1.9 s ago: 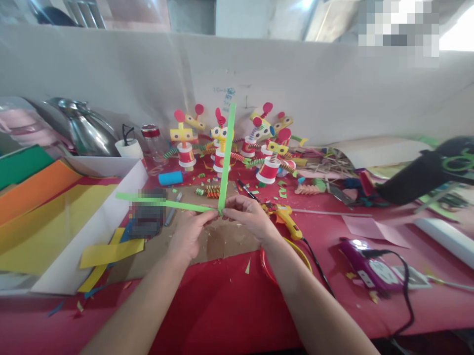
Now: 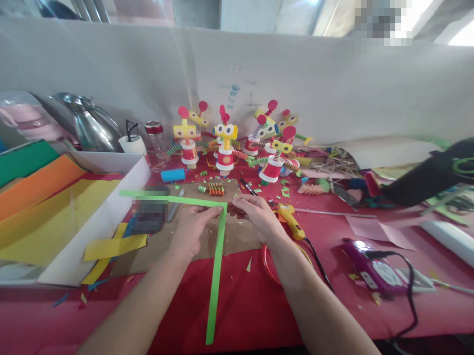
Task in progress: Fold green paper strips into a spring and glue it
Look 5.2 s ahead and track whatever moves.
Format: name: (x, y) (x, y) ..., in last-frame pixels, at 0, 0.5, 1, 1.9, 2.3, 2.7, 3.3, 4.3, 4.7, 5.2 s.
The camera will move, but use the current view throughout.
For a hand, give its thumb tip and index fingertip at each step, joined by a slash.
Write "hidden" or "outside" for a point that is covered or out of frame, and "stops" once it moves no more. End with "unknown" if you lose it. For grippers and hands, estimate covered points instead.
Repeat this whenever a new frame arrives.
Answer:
left hand: (224, 208)/(224, 204) (223, 208)/(223, 201) (221, 206)/(221, 202) (222, 208)/(221, 202) (221, 205)/(216, 200) (220, 203)/(217, 201) (223, 205)/(222, 202) (219, 201)/(218, 198) stops
right hand: (231, 199)/(228, 208) (224, 204)/(224, 211) (221, 202)/(217, 207) (226, 199)/(222, 202) (223, 201)/(219, 206) (219, 206)/(215, 207) (219, 206)/(220, 212) (221, 201)/(219, 207) (219, 205)/(216, 209) (215, 206)/(215, 210)

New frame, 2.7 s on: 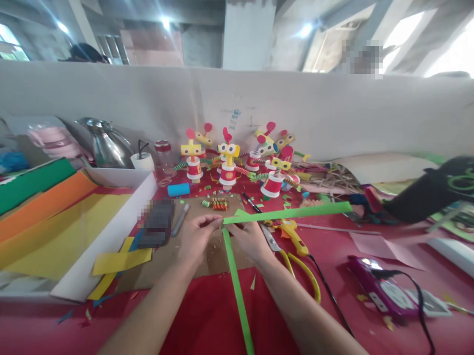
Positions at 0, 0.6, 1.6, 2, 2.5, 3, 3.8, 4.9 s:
left hand: (224, 219)/(221, 216) (226, 221)/(225, 217) (223, 216)/(221, 213) (221, 215)/(222, 218) (223, 218)/(222, 220) (221, 217)/(218, 221) (215, 212)/(216, 215) (220, 217)/(219, 220)

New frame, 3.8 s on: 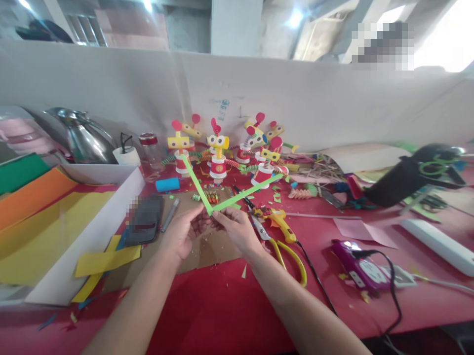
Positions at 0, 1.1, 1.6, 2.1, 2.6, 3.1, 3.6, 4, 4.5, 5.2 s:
left hand: (204, 206)/(206, 209) (210, 211)/(210, 213) (215, 214)/(215, 213) (213, 210)/(215, 214) (213, 211)/(214, 213) (211, 210)/(212, 209) (213, 210)/(214, 211) (211, 209)/(211, 210) (216, 211)/(214, 210) (212, 210)/(210, 213)
right hand: (213, 210)/(213, 218) (215, 210)/(211, 209) (214, 211)/(216, 211) (220, 206)/(218, 207) (214, 211)/(212, 211) stops

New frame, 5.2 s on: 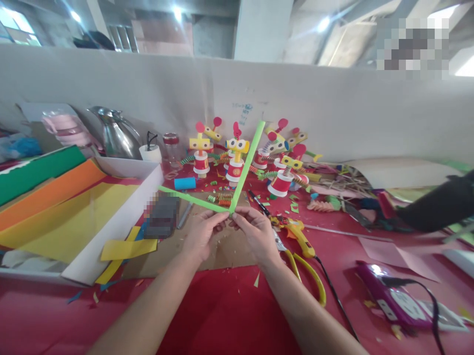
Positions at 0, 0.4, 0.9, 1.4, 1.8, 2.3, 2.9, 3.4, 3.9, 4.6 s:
joined green paper strips: (231, 211) (227, 215) (229, 217) (230, 216) (231, 223) (238, 210) (232, 212) (222, 205) (230, 212) (230, 214)
left hand: (230, 212)/(227, 215) (228, 214)/(225, 216) (232, 214)/(229, 218) (232, 216)/(229, 217) (233, 222)/(232, 222) (237, 217)/(237, 209) (230, 214)/(229, 211) (221, 205)/(220, 212) (230, 213)/(229, 216) (229, 212)/(232, 215)
right hand: (233, 214)/(231, 210) (231, 216)/(231, 213) (233, 215)/(232, 215) (232, 215)/(232, 210) (231, 222)/(228, 218) (238, 211)/(240, 212) (234, 215)/(236, 215) (228, 223)/(225, 221) (230, 215)/(228, 217) (233, 214)/(231, 215)

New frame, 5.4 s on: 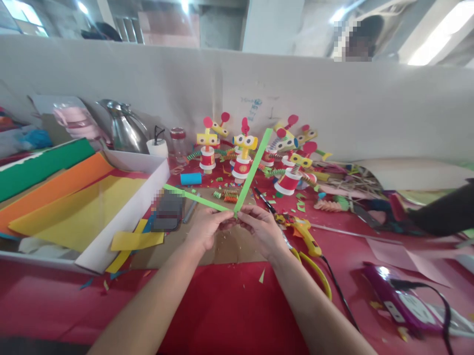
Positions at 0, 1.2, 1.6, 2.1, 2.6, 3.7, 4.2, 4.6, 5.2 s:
joined green paper strips: (236, 212) (240, 211) (240, 213) (240, 211) (241, 213) (246, 216) (243, 216) (243, 217) (251, 210)
left hand: (237, 212)/(235, 214) (240, 210)/(236, 209) (243, 211)/(239, 210) (240, 209)/(236, 213) (239, 211)/(237, 219) (244, 218)/(239, 225) (244, 218)/(240, 221) (244, 218)/(241, 225) (241, 213)/(247, 211)
right hand: (239, 214)/(239, 210) (243, 210)/(241, 206) (242, 213)/(241, 208) (241, 212)/(238, 219) (243, 214)/(241, 223) (246, 211)/(248, 223) (244, 210)/(244, 221) (243, 210)/(245, 223) (254, 210)/(249, 205)

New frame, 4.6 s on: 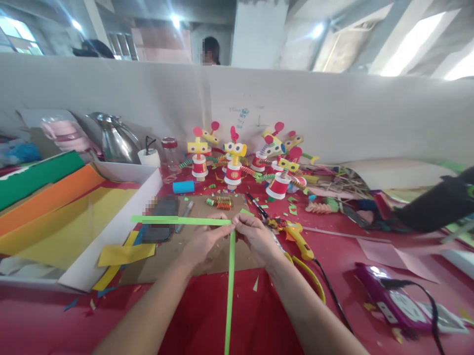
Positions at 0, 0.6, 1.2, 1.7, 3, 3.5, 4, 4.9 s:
joined green paper strips: (233, 224) (240, 217) (229, 218) stops
left hand: (234, 225)/(231, 232) (230, 220)/(236, 218) (227, 215)/(227, 217) (230, 220)/(229, 216) (232, 220)/(231, 218) (230, 218)/(230, 220) (230, 219)/(229, 223) (227, 222)/(229, 221)
right hand: (232, 217)/(235, 230) (242, 217)/(239, 211) (231, 217)/(232, 217) (233, 219)/(235, 213) (231, 222)/(237, 211) (231, 221)/(231, 226) (232, 220)/(232, 229) (234, 218)/(233, 230)

